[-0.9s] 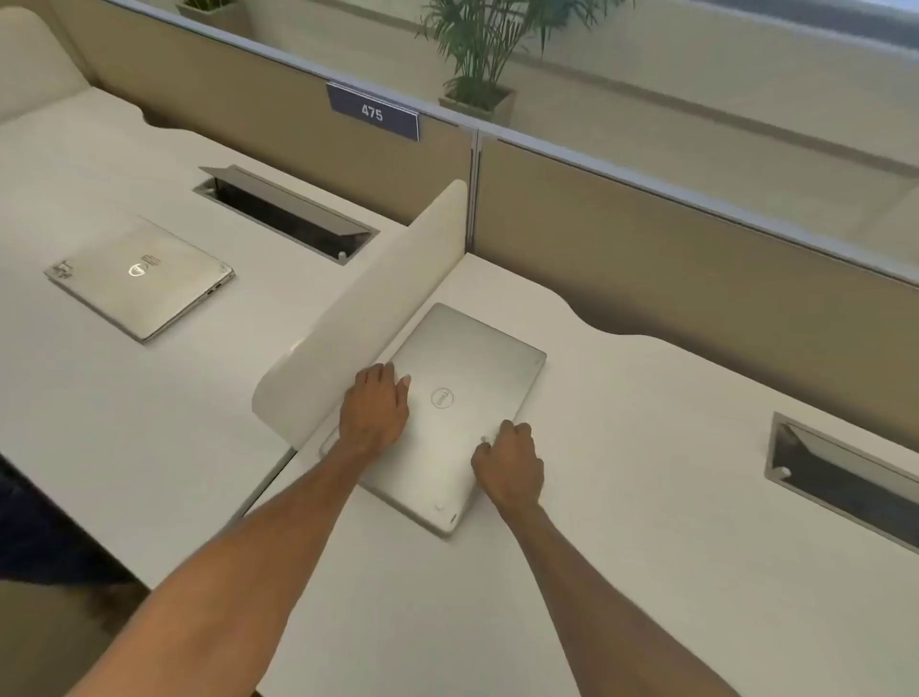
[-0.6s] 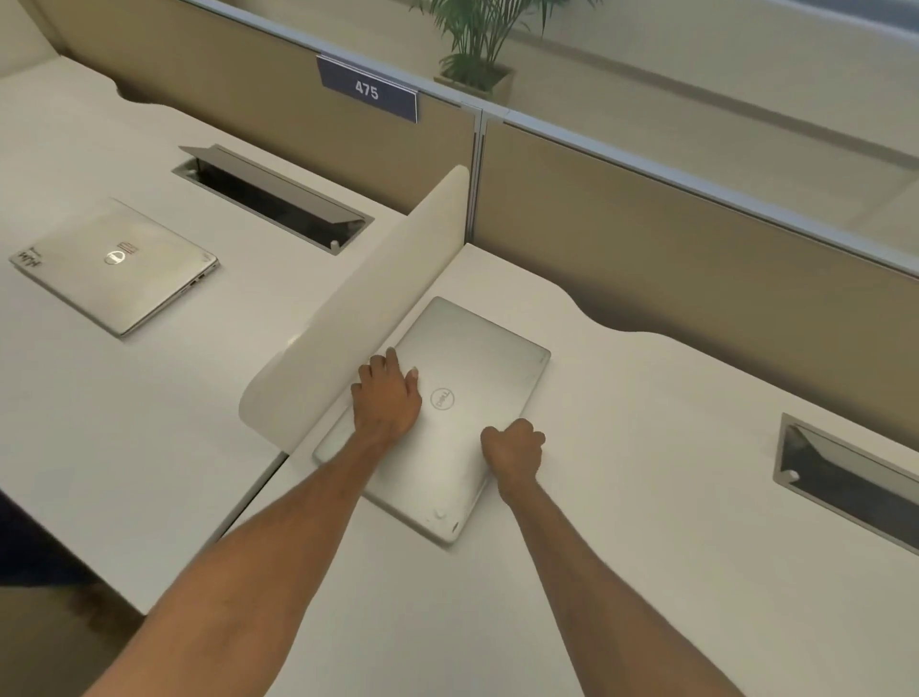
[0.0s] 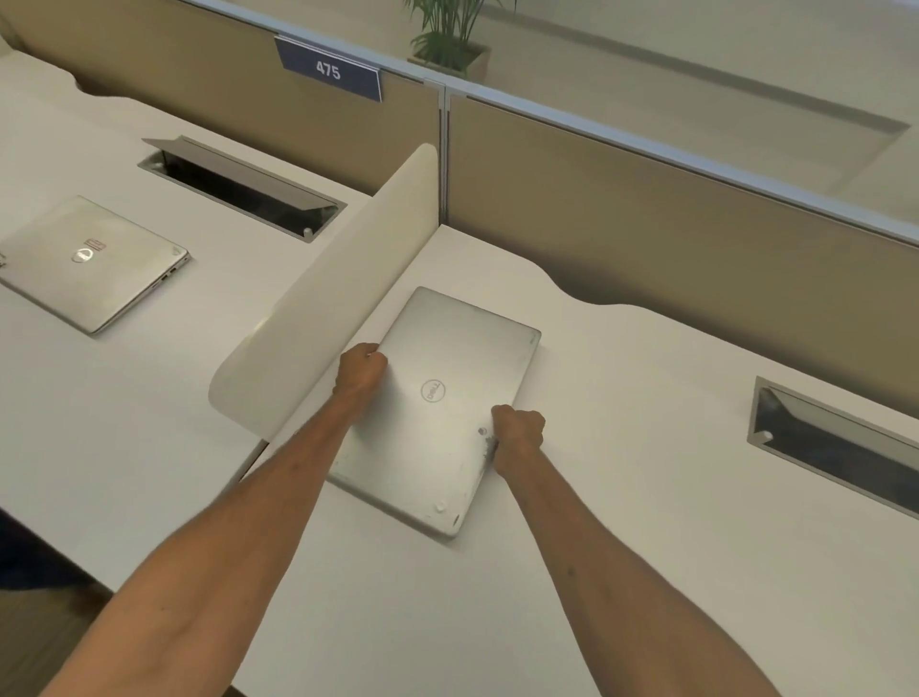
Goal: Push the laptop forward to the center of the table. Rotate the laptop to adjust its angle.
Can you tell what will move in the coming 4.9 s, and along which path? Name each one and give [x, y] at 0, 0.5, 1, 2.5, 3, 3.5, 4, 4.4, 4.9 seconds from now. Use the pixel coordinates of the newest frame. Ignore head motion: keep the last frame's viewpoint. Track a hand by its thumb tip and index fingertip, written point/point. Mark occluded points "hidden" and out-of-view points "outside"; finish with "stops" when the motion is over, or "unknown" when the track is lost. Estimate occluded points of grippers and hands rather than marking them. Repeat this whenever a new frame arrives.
silver Dell laptop: [432, 391] [525, 465] [694, 595] outside outside outside outside outside outside
left hand: [379, 368]/[381, 359] [461, 427]/[459, 409] [615, 546]/[611, 525] [813, 671]/[772, 654] [811, 671]/[782, 647] outside/[778, 683] outside outside [848, 621]/[807, 557]
right hand: [501, 420]/[510, 422] [602, 511]/[602, 514] [793, 664]/[793, 670] outside outside outside outside outside outside

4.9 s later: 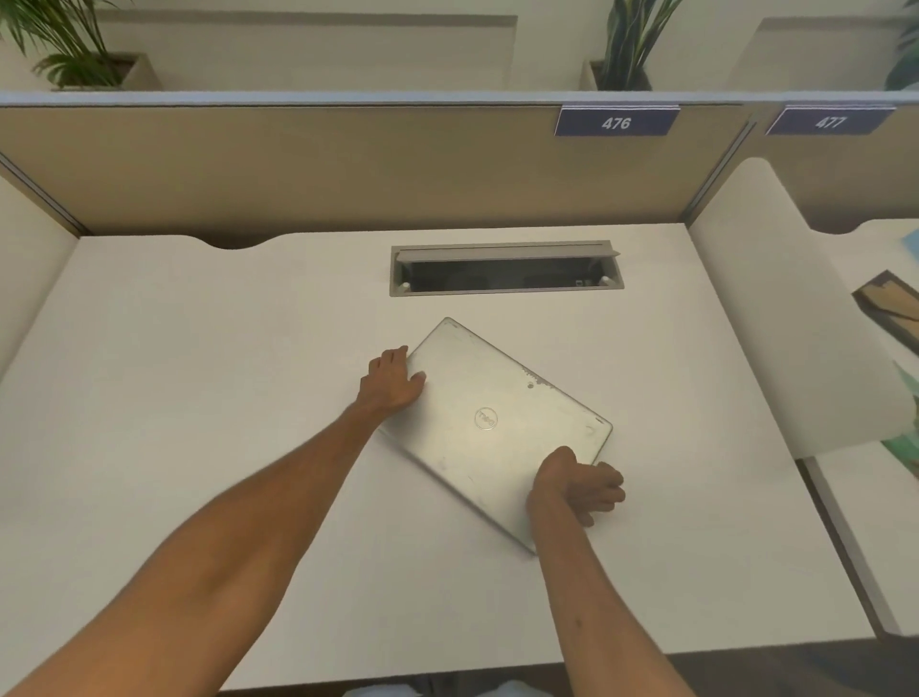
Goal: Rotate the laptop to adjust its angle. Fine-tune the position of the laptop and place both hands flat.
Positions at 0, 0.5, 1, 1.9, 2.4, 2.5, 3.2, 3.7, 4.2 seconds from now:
left hand: [420, 373]/[404, 349] [424, 369]/[412, 358] [412, 385]/[393, 387] [418, 400]/[395, 404] [404, 439]/[390, 412] [406, 439]/[389, 412] [409, 446]/[391, 417] [408, 444]/[402, 426] [433, 420]/[416, 375]
right hand: [563, 469]/[589, 467] [575, 467]/[584, 480] [585, 434]/[593, 441] [592, 412]/[589, 416] [595, 429]/[591, 419] [600, 434]/[596, 425] [600, 440]/[595, 422] [601, 437]/[595, 417] [532, 426]/[539, 386]

